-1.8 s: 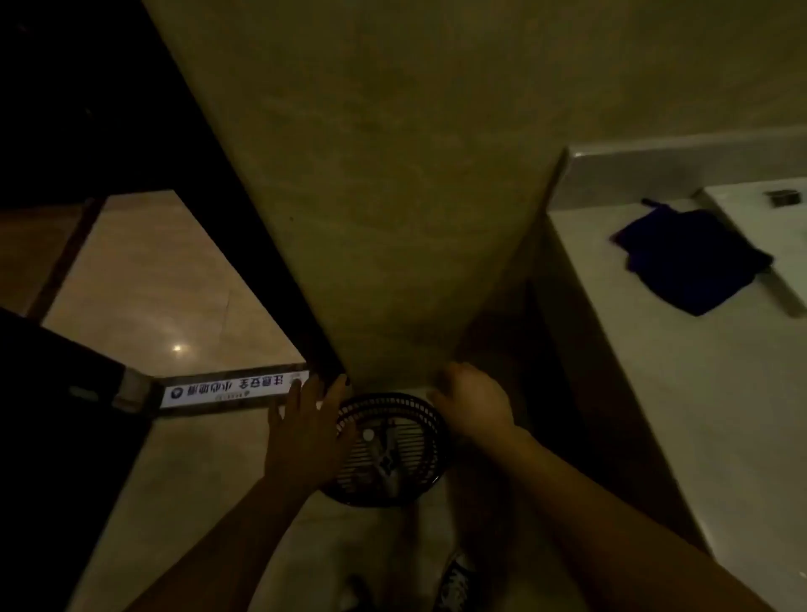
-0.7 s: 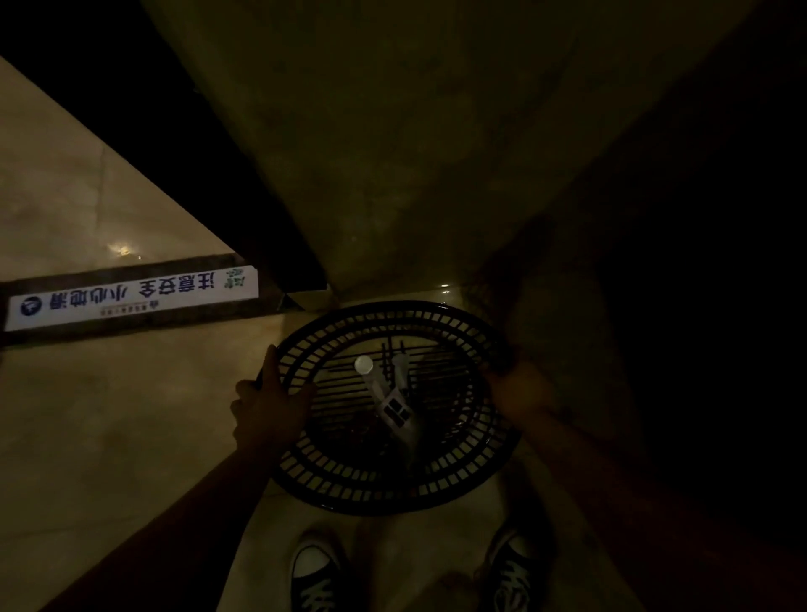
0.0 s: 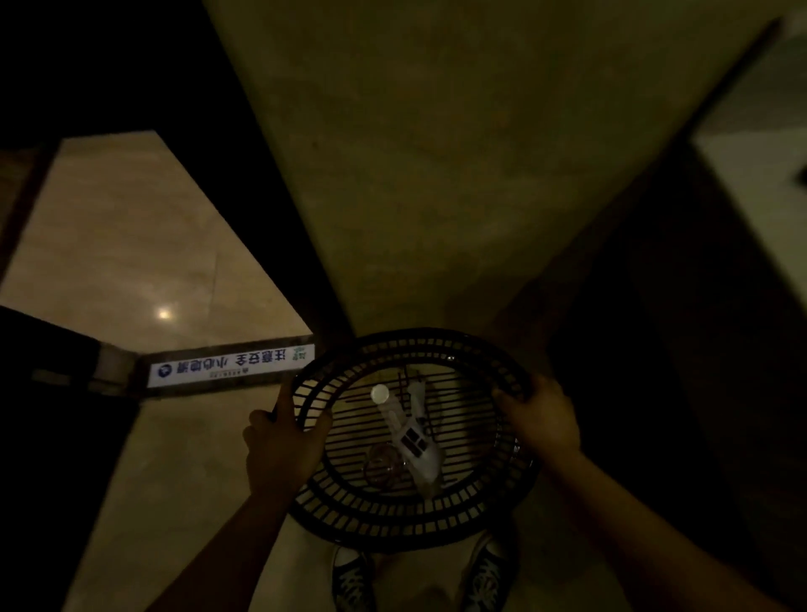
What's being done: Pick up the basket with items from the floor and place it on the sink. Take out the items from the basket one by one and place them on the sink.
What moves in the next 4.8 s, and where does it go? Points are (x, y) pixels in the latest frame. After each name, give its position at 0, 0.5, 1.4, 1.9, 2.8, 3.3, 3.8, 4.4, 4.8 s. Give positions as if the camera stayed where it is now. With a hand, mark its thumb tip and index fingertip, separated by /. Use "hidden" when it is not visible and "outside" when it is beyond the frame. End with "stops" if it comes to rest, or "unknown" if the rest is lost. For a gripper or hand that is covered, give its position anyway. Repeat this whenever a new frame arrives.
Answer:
dark red slatted plastic basket: (411, 439) (414, 480) hidden hidden outside outside outside outside outside
purple glass cup: (383, 466) (383, 466) (383, 466) (383, 466) (383, 466) (523, 389) (696, 295) hidden outside
left hand: (327, 408)/(286, 376) (203, 366)/(108, 291) unknown
right hand: (495, 388)/(516, 377) (665, 302)/(701, 248) unknown

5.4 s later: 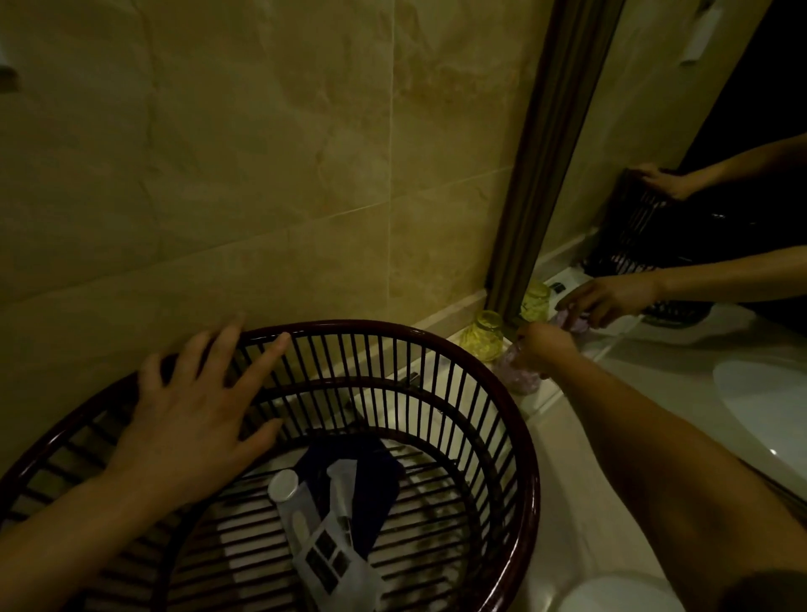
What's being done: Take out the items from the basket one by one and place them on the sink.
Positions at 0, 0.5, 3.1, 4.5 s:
dark red slatted plastic basket: (277, 486) (266, 491) (275, 509) (292, 521)
square white sachet with black label: (335, 568) (335, 568) (496, 419) hidden
right hand: (516, 358)/(520, 345) (521, 347)/(532, 338) (510, 388)/(519, 404) (322, 454)/(324, 459)

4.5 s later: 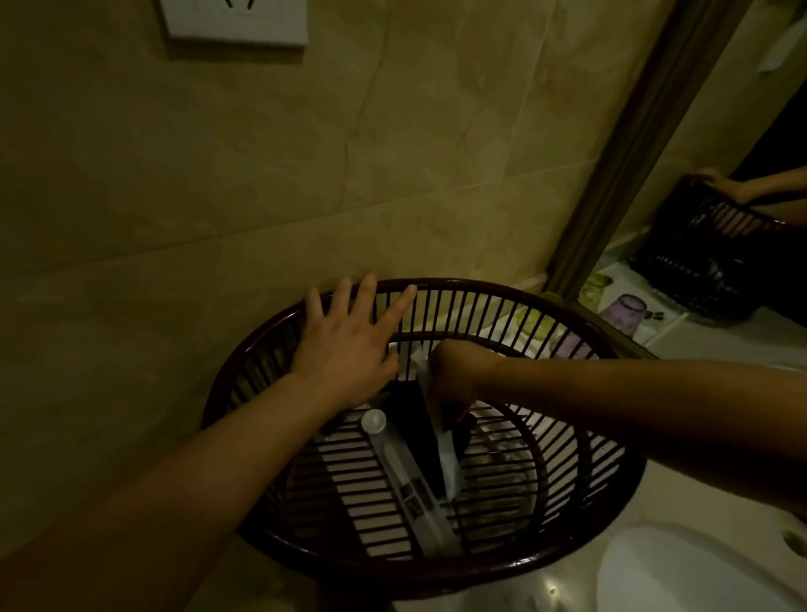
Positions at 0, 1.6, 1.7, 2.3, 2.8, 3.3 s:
dark red slatted plastic basket: (422, 435) (406, 426) (410, 426) (419, 435) stops
long toothbrush packet: (414, 495) (414, 495) (414, 495) (414, 495) (424, 504) (467, 382)
right hand: (427, 392)/(433, 396) (562, 322)/(558, 327) (580, 290)/(574, 297) (405, 414)/(423, 414) (399, 479)/(405, 461) (464, 380)/(464, 368)

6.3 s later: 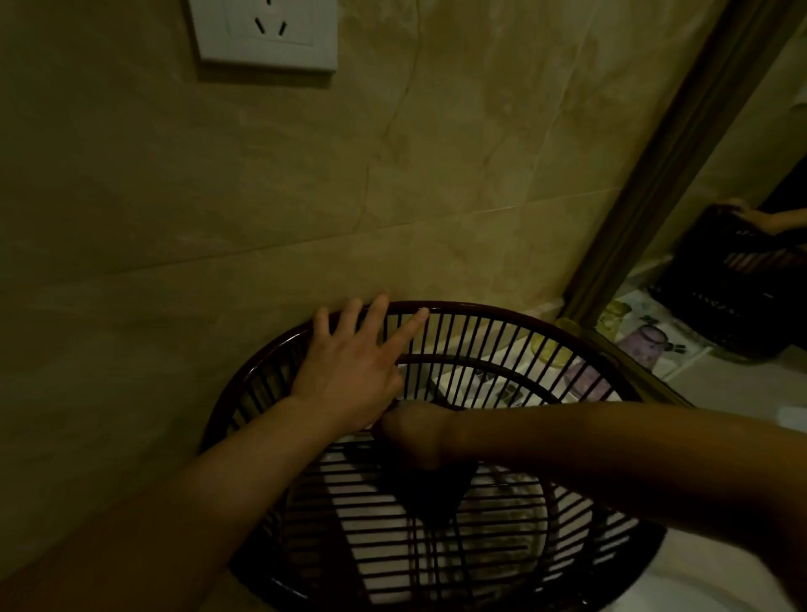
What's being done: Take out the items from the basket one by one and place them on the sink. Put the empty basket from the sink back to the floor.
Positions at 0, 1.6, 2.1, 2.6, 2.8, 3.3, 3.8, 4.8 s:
dark red slatted plastic basket: (431, 461) (423, 462) (426, 465) (445, 483) (439, 495) outside outside outside
left hand: (402, 362)/(421, 298) (404, 366)/(423, 301) (368, 369)/(368, 311) (267, 398)/(269, 348) (222, 413)/(233, 368) outside outside outside

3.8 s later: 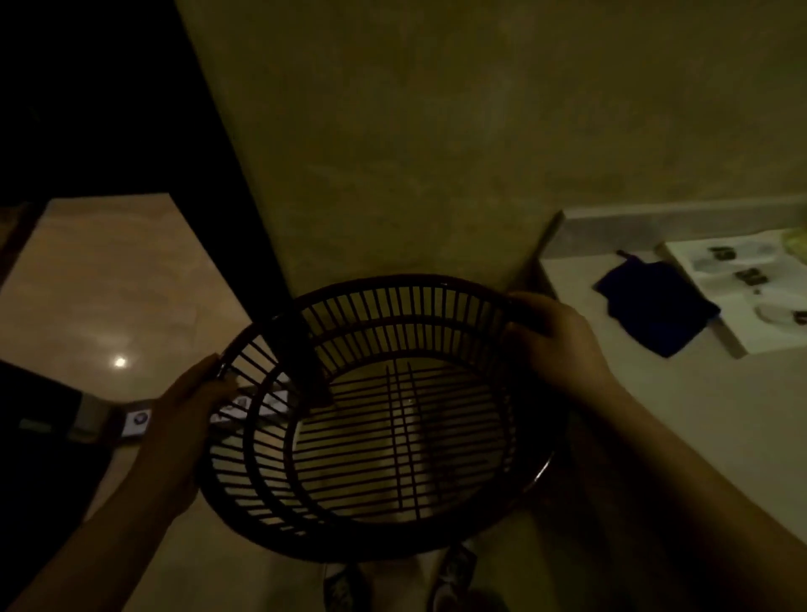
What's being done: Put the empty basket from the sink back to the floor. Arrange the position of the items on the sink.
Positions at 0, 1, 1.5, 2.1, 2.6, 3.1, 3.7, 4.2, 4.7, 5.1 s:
dark red slatted plastic basket: (382, 416) (358, 467) (357, 462) (367, 452) (367, 452) (367, 452) (367, 452) hidden hidden hidden
small round white cap: (765, 312) (765, 312) (765, 312) (765, 312) (765, 312) (765, 312) (765, 312) (765, 312) (767, 313) (749, 323)
left hand: (236, 383)/(231, 354) (314, 453)/(292, 450) (322, 455)/(291, 445) (335, 430)/(312, 401) (380, 366)/(353, 322) (473, 335)/(452, 265) (618, 347)/(623, 275) (672, 328)/(674, 277) (664, 325)/(664, 297) (668, 322)/(666, 295)
right hand: (511, 323)/(504, 294) (417, 429)/(421, 426) (398, 427)/(404, 414) (397, 413)/(400, 393) (454, 370)/(465, 335) (580, 356)/(607, 313) (725, 373)/(762, 343) (769, 353)/(781, 335) (779, 315)/(784, 295) (786, 303)/(777, 298)

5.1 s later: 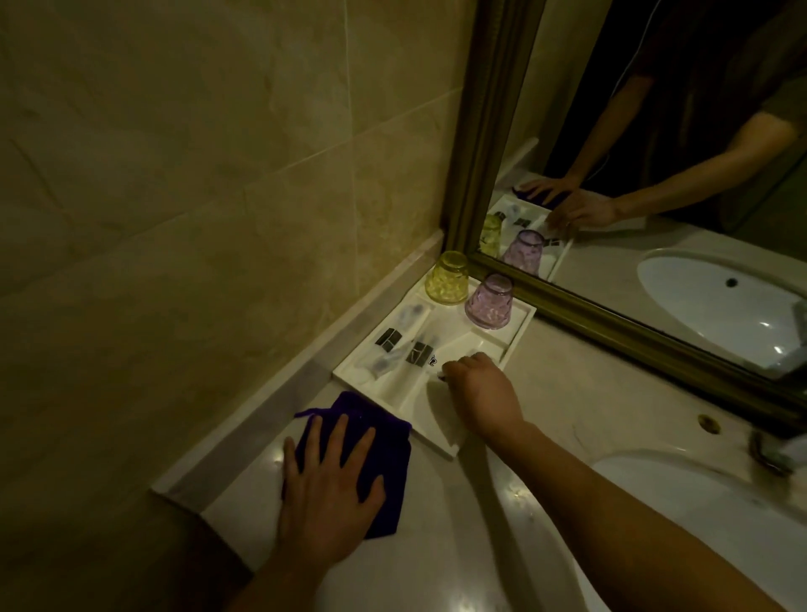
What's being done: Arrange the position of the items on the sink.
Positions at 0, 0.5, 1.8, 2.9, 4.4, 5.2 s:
square white sachet with black label: (473, 366) (473, 366) (425, 414) (456, 376) (441, 410) (441, 410)
small round white cap: (444, 394) (439, 412) hidden hidden (476, 372) (468, 370)
right hand: (450, 378)/(443, 371) (447, 403)/(446, 388) (438, 385)/(440, 398) (467, 370)/(476, 377) (483, 371)/(473, 354) (468, 368)/(469, 356)

